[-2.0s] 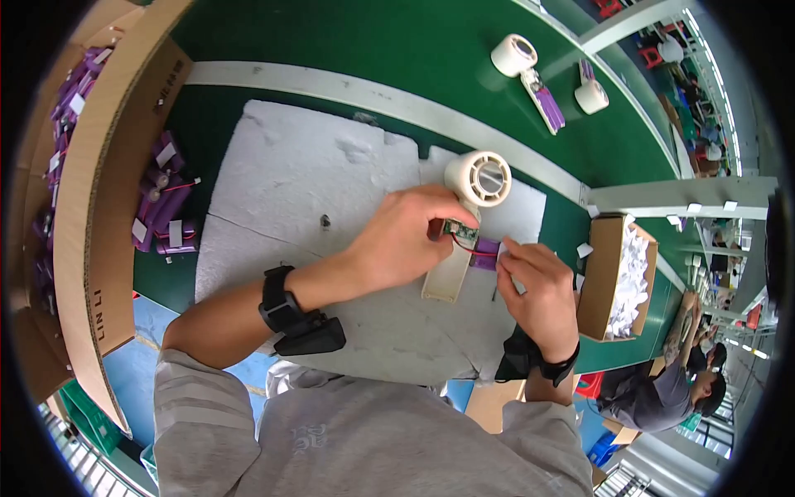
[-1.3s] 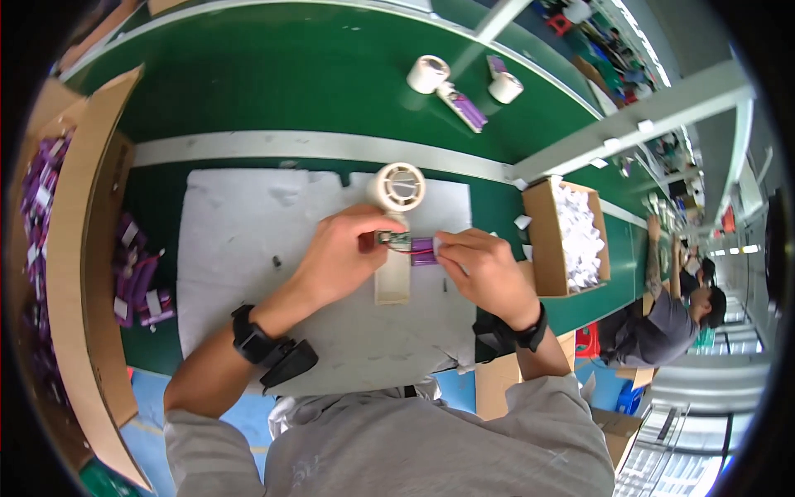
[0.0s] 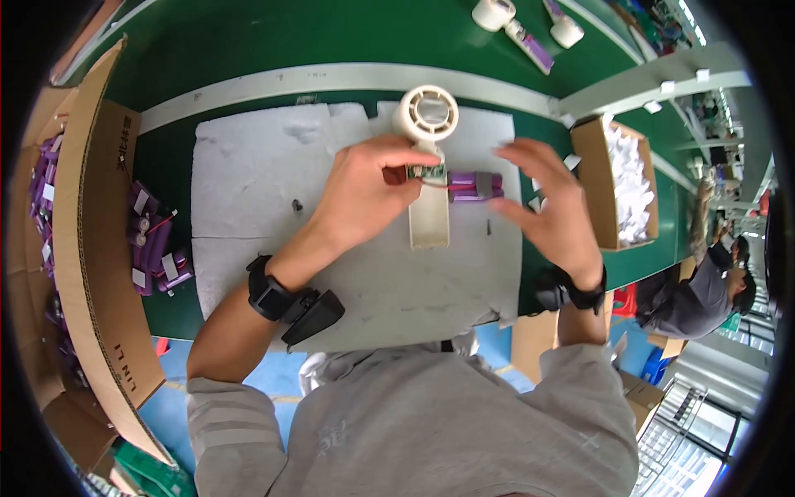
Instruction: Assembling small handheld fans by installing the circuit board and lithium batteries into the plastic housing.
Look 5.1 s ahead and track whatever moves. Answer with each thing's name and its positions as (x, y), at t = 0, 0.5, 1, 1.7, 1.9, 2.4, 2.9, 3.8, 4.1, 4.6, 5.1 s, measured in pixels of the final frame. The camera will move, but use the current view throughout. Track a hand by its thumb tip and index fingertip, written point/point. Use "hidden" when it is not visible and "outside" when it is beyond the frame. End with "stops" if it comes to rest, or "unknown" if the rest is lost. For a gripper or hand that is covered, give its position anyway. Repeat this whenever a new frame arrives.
cream handheld fan housing: (427, 164) (422, 162) (422, 160) (422, 159) (420, 160) (425, 156) (557, 19) stops
purple battery pack: (475, 186) (475, 223) (451, 225) (429, 209) (427, 207) (430, 207) (563, 28) stops
purple battery pack: hidden hidden hidden hidden hidden hidden hidden (152, 233) (294, 217) (446, 154) (431, 135)
small green circuit board: (426, 171) (424, 183) (418, 185) (429, 184) (423, 190) (438, 175) outside stops
left hand: (414, 185)/(435, 163) (410, 186)/(426, 161) (413, 189)/(432, 161) (406, 185)/(430, 162) (412, 197)/(431, 164) (422, 205)/(432, 159) (374, 141)/(379, 104) (142, 217)/(135, 207) (242, 156)/(241, 129) (447, 113)/(462, 103) (440, 147)/(434, 122)
right hand: (502, 189)/(506, 152) (483, 252)/(448, 181) (460, 264)/(446, 193) (441, 254)/(431, 213) (440, 252)/(430, 208) (444, 243)/(427, 180) (457, 116)/(464, 75) (444, 156)/(445, 144) (442, 185)/(443, 145) (445, 167)/(437, 145) (436, 167)/(451, 157)

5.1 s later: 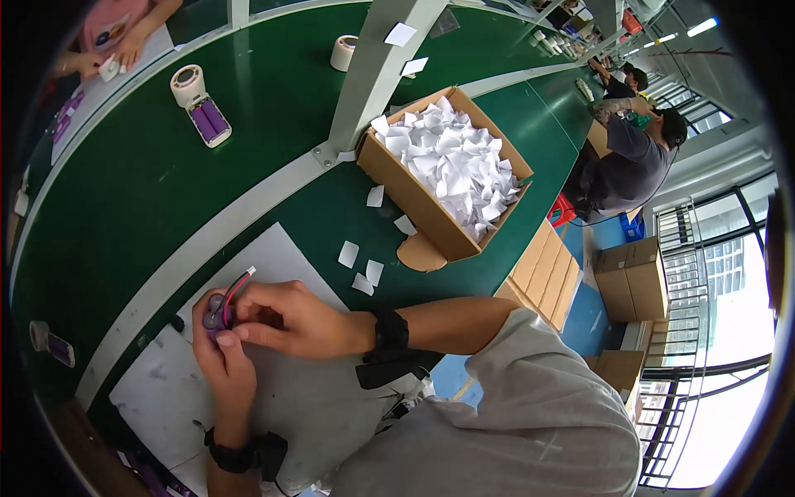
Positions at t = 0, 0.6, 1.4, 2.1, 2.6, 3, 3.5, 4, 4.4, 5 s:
purple battery pack: (217, 316) (245, 319) (227, 296) (258, 291) (234, 289) (246, 293) (263, 288) (256, 285) (267, 291) (205, 296)
left hand: (228, 325)/(218, 288) (269, 329)/(235, 277) (219, 321)/(217, 279) (231, 299)/(241, 261) (220, 303)/(228, 257) (242, 310)/(244, 264) (253, 308)/(257, 262) (249, 307)/(250, 261) (268, 310)/(254, 262) (194, 304)/(187, 263)
right hand: (240, 338)/(245, 319) (258, 294)/(255, 288) (257, 276)/(257, 277) (277, 259)/(274, 257) (258, 308)/(265, 315) (258, 310)/(257, 315) (275, 302)/(270, 308) (271, 298)/(277, 312) (279, 296)/(286, 306) (347, 160)/(331, 169)

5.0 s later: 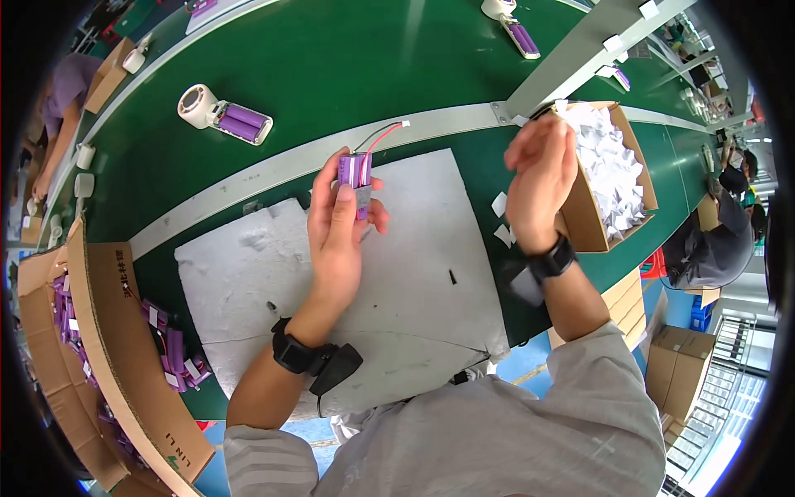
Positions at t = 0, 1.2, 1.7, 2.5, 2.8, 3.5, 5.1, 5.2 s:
purple battery pack: (355, 184) (366, 187) (372, 187) (379, 187) (379, 188) (385, 186) (388, 185) (380, 176)
left hand: (346, 184)/(345, 148) (374, 188)/(370, 155) (384, 187)/(380, 154) (391, 187)/(388, 157) (392, 191)/(389, 159) (399, 190)/(395, 159) (381, 185)/(371, 151) (383, 185)/(373, 151)
right hand: (536, 122)/(520, 123) (514, 149)/(514, 130) (534, 194)/(539, 169) (525, 217)/(525, 178) (507, 252)/(509, 177) (498, 230)/(481, 198) outside outside

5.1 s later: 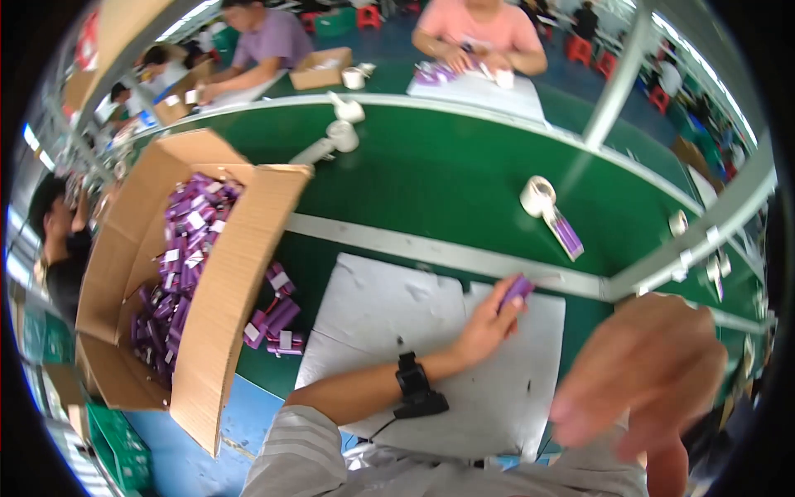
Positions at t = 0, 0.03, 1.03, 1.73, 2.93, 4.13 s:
purple battery pack: (515, 293) (513, 285) (327, 155) (339, 155) (498, 318) (527, 357)
cream handheld fan housing: (330, 144) (330, 144) (348, 135) (352, 141) (369, 399) (499, 307)
left hand: (514, 291)/(513, 266) (516, 292)/(514, 266) (340, 161)/(328, 149) (343, 164)/(336, 153) (510, 342)/(509, 299) (492, 338)/(505, 322)
right hand: (591, 496)/(549, 435) (600, 496)/(570, 440) (719, 403)/(689, 406) (711, 417)/(679, 409) (534, 351)/(526, 336) (508, 345)/(515, 338)

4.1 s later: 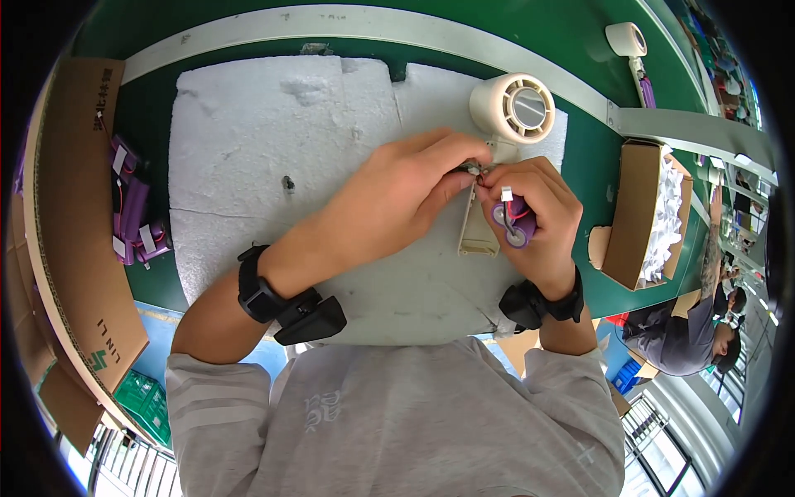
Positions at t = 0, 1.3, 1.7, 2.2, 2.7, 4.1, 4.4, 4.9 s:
purple battery pack: (514, 221) (543, 232) (543, 214) (538, 221) (533, 228) (519, 226) stops
cream handheld fan housing: (499, 159) (487, 174) (479, 176) (479, 175) (477, 177) stops
small green circuit board: (473, 168) (448, 181) (441, 188) (436, 176) (442, 180) (460, 166) (461, 165) (462, 172)
left hand: (458, 183)/(482, 160) (462, 211)/(455, 193) (455, 203)/(457, 190) (462, 199)/(457, 188) (446, 208)/(470, 184) (447, 195)/(470, 159) (445, 194)/(466, 158) (448, 198)/(472, 168)
right hand: (482, 193)/(497, 188) (484, 216)/(512, 203) (508, 199)/(514, 184) (490, 202)/(489, 186) (489, 206)/(485, 188) (477, 207)/(474, 190) (478, 207)/(474, 192) unknown

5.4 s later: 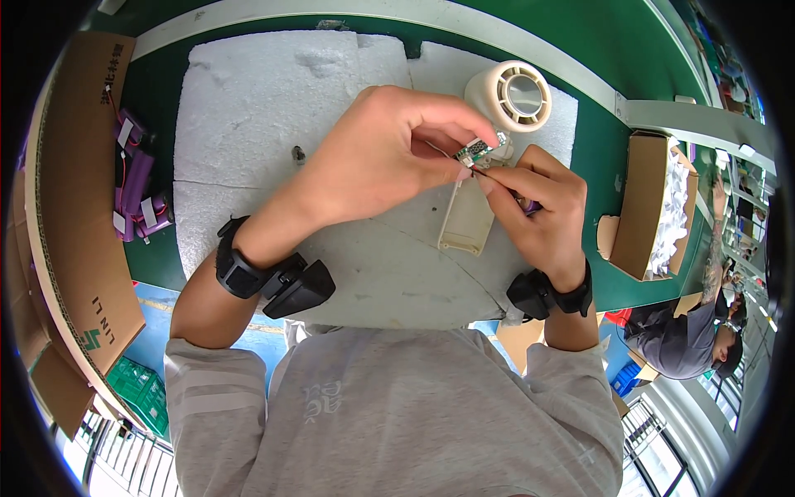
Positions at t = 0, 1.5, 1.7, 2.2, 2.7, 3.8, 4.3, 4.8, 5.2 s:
purple battery pack: (528, 205) (532, 188) (532, 187) (538, 188) (533, 189) (534, 194) (524, 206) (527, 222) (548, 205)
cream handheld fan housing: (489, 157) (491, 153) (491, 152) (489, 154) (482, 155) (485, 156) (486, 156) (471, 135) (471, 138)
small green circuit board: (478, 149) (496, 156) (497, 157) (492, 151) (489, 156) (484, 160) (487, 169) (470, 139) (475, 146)
left hand: (460, 170)/(490, 142) (458, 165)/(486, 144) (456, 167)/(483, 147) (460, 171)/(480, 138) (452, 177)/(453, 162) (461, 174)/(481, 139) (466, 164)/(502, 157) (444, 154)/(486, 130) (445, 151)/(488, 131)
right hand: (488, 184)/(484, 172) (487, 167)/(502, 131) (487, 164)/(503, 133) (498, 164)/(512, 150) (495, 167)/(503, 154) (493, 171)/(501, 153) (489, 199)/(504, 179) (543, 284)/(491, 151) (575, 264)/(507, 147)

